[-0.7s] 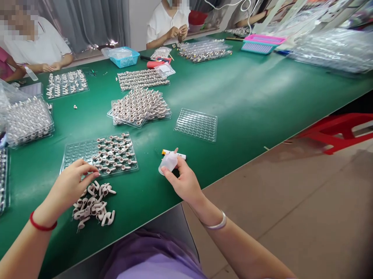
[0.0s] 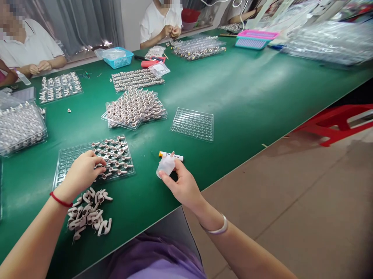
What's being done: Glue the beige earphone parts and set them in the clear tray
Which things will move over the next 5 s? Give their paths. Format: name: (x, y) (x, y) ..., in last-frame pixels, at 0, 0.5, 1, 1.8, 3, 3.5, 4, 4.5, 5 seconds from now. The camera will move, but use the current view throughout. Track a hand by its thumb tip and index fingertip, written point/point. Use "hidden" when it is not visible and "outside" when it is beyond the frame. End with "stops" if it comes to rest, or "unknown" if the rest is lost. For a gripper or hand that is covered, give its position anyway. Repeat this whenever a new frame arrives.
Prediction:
translucent glue bottle: (166, 166) (165, 166) (166, 164) (142, 215) (142, 268) (136, 272) (135, 274) (136, 273) (141, 248)
beige earphone part: hidden hidden (103, 164) (122, 230) (126, 268) (124, 259) (125, 260) (123, 258) (120, 274)
left hand: (105, 168)/(105, 168) (105, 166)/(105, 168) (105, 162)/(103, 166) (123, 244)/(120, 240) (123, 264)/(127, 260) (125, 257)/(131, 257) (125, 255)/(130, 256) (125, 255)/(131, 250) (117, 270)/(125, 260)
right hand: (160, 172)/(161, 165) (161, 172)/(161, 163) (160, 171)/(161, 162) (124, 236)/(129, 209) (130, 269)/(130, 256) (130, 255)/(130, 256) (129, 254)/(130, 255) (130, 254)/(129, 255) (130, 265)/(131, 238)

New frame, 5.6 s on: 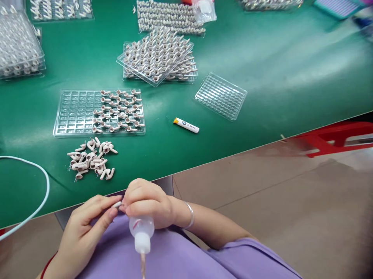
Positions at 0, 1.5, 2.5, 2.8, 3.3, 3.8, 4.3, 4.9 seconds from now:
translucent glue bottle: (142, 230) (135, 227) (136, 222) (134, 219) (133, 219) (138, 219) (140, 219) (142, 214)
beige earphone part: (117, 205) (119, 195) (115, 193) stops
left hand: (116, 212)/(121, 198) (120, 195)/(126, 200) (121, 196)/(122, 192) stops
right hand: (123, 223)/(125, 218) (125, 214)/(126, 214) (123, 213)/(127, 210) (125, 205)/(127, 207) (122, 207)/(126, 207) (125, 203)/(129, 208) (125, 203)/(127, 207) (127, 203)/(127, 203)

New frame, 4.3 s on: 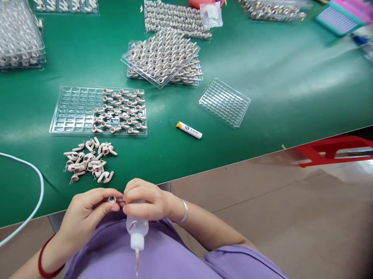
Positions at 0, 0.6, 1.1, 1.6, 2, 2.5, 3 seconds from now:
translucent glue bottle: (138, 226) (140, 222) (148, 193) (140, 200) (138, 204) stops
beige earphone part: (114, 200) (112, 199) (107, 198) (96, 203) stops
left hand: (118, 201)/(123, 198) (116, 201)/(121, 198) (111, 201)/(115, 196) (99, 205)/(96, 194) stops
right hand: (122, 209)/(124, 212) (125, 209)/(125, 210) (138, 204)/(140, 181) (135, 213)/(140, 191) (133, 214)/(136, 192) stops

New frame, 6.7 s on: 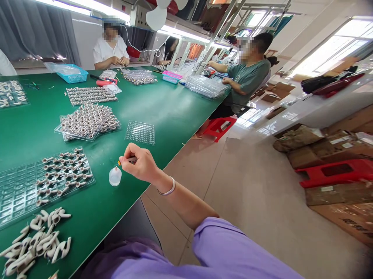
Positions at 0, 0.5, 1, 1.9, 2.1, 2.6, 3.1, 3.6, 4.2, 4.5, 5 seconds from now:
translucent glue bottle: (115, 177) (115, 177) (115, 177) (93, 251) (90, 260) (89, 264) stops
right hand: (120, 160)/(130, 162) (120, 160)/(129, 162) (124, 177)/(120, 164) (102, 268)/(97, 238) outside/(94, 249) outside/(92, 256) stops

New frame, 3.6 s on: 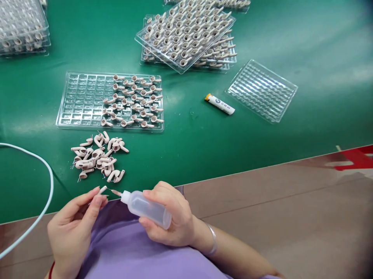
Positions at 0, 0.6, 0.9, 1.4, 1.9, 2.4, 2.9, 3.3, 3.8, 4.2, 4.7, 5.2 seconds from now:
translucent glue bottle: (147, 208) (147, 208) (147, 208) (147, 208) (147, 208) (147, 208) (154, 190) (147, 233) (131, 234) (130, 226) stops
beige earphone part: (102, 191) (102, 191) (102, 191) (102, 191) (102, 191) (102, 191) (117, 211) (120, 219) (117, 211) (118, 206) stops
left hand: (101, 196)/(96, 188) (100, 196)/(96, 189) (100, 196)/(95, 188) (100, 196)/(95, 189) (100, 196)/(95, 188) (100, 196)/(95, 189) (115, 216)/(109, 206) (117, 221)/(117, 212) (124, 213)/(125, 208) (124, 206)/(126, 204) (124, 206)/(124, 200) (126, 205)/(125, 201)
right hand: (144, 219)/(143, 196) (144, 219)/(143, 196) (144, 219)/(143, 196) (144, 219)/(143, 196) (144, 219)/(143, 197) (144, 218)/(143, 197) (144, 217)/(145, 180) (132, 235)/(138, 219) (132, 211)/(129, 213) (134, 207)/(128, 209) (132, 205)/(129, 207) (133, 206)/(129, 206)

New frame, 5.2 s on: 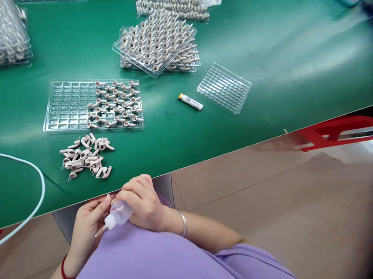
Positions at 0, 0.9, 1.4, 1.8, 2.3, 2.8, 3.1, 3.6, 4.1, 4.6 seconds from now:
translucent glue bottle: (119, 214) (118, 214) (158, 178) (177, 144) stops
beige earphone part: (109, 198) (110, 198) (113, 202) (113, 202) (112, 203) (112, 203) (116, 210) (119, 211) (78, 96) (97, 108)
left hand: (114, 198)/(115, 196) (114, 195)/(114, 192) (115, 196)/(115, 195) (115, 197)/(114, 196) (115, 196)/(113, 195) (115, 198)/(115, 197) (118, 201)/(119, 203) (122, 201)/(122, 200) (86, 100)/(79, 93) (106, 109)/(109, 105)
right hand: (122, 198)/(118, 199) (121, 197)/(118, 199) (138, 183)/(149, 170) (154, 150)/(167, 137) (211, 169)/(228, 153) (219, 169)/(229, 158) (196, 186)/(211, 183) (140, 169)/(128, 162) (116, 144)/(110, 136) (114, 143)/(111, 136)

